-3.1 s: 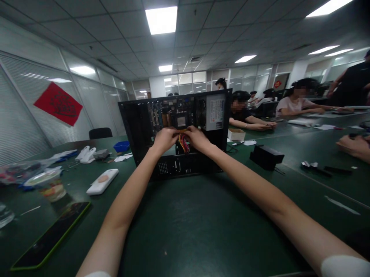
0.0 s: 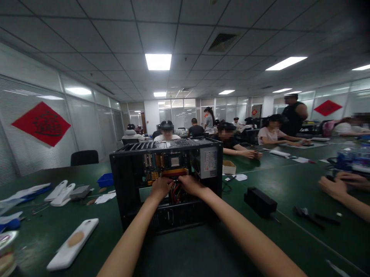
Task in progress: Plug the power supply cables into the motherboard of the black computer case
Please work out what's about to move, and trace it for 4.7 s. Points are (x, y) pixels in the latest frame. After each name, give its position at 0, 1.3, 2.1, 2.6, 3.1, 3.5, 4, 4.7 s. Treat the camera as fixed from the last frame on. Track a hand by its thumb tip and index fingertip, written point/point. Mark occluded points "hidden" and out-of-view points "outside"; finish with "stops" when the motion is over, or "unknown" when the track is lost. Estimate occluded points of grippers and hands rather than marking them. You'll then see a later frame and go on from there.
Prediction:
multicolored power cable bundle: (175, 191) (174, 190) (172, 187) (174, 183) (173, 187) (173, 187) (169, 196) (169, 196)
left hand: (173, 182)/(174, 183) (173, 183)/(175, 183) (169, 186)/(172, 183) (170, 186)/(172, 184) (171, 186)/(173, 184) (171, 187)/(173, 184) (172, 189)/(169, 196) (148, 191)/(153, 196)
right hand: (182, 183)/(179, 182) (183, 182)/(179, 183) (183, 183)/(181, 183) (166, 215)/(156, 217) outside (206, 265)/(177, 239) (194, 205)/(201, 205) (179, 228)/(177, 211)

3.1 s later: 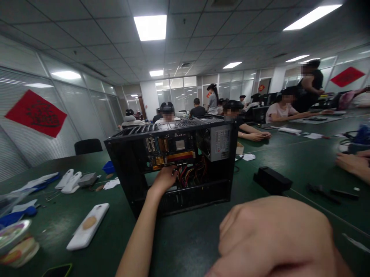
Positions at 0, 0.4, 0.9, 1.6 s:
multicolored power cable bundle: (184, 175) (183, 176) (180, 188) (180, 188)
left hand: (177, 171)/(178, 168) (177, 171)/(179, 169) (178, 174)/(176, 181) (153, 177)/(159, 181)
right hand: outside (234, 267)/(193, 233) (202, 189)/(210, 188) (189, 212)/(185, 196)

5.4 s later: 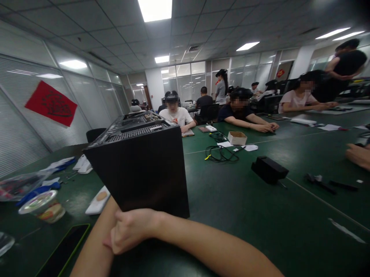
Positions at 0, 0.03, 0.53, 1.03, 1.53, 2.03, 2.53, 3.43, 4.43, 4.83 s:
black computer case: (145, 163) (145, 163) (152, 161) (168, 151) (166, 153) (169, 153) (171, 152) (171, 154) (173, 153) (167, 153)
multicolored power cable bundle: (147, 171) (147, 171) (147, 171) (147, 171) (147, 171) (147, 171) (147, 171) (172, 166) (180, 174) (181, 160)
right hand: (107, 241)/(125, 240) (108, 240)/(126, 239) (118, 237)/(133, 230) (166, 215)/(176, 207) (191, 191)/(197, 191) (187, 179)/(193, 179) (197, 177)/(203, 175) (169, 171)/(166, 166) (170, 151)/(169, 152) (184, 172)/(175, 167)

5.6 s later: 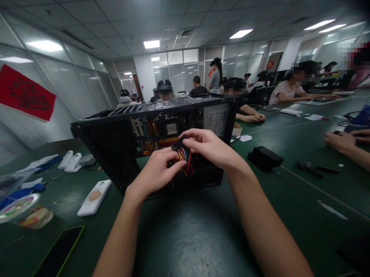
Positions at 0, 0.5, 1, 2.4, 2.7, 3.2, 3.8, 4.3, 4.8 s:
multicolored power cable bundle: (184, 156) (188, 159) (187, 161) (175, 159) (177, 161) stops
left hand: (186, 162)/(183, 168) (184, 163)/(180, 168) (180, 162)/(178, 165) (166, 150)/(168, 142) (169, 157)/(171, 156) stops
right hand: (182, 143)/(178, 140) (184, 143)/(177, 141) (178, 151)/(169, 141) (179, 147)/(167, 140) (185, 154)/(180, 152) (186, 155)/(183, 153) (184, 156)/(183, 155) stops

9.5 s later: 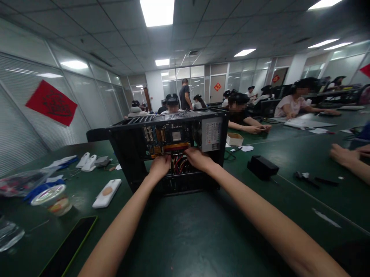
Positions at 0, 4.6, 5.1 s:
black computer case: (172, 152) (164, 163) (168, 163)
right hand: (189, 156)/(188, 157) (129, 198)/(137, 201) (135, 205)/(148, 207)

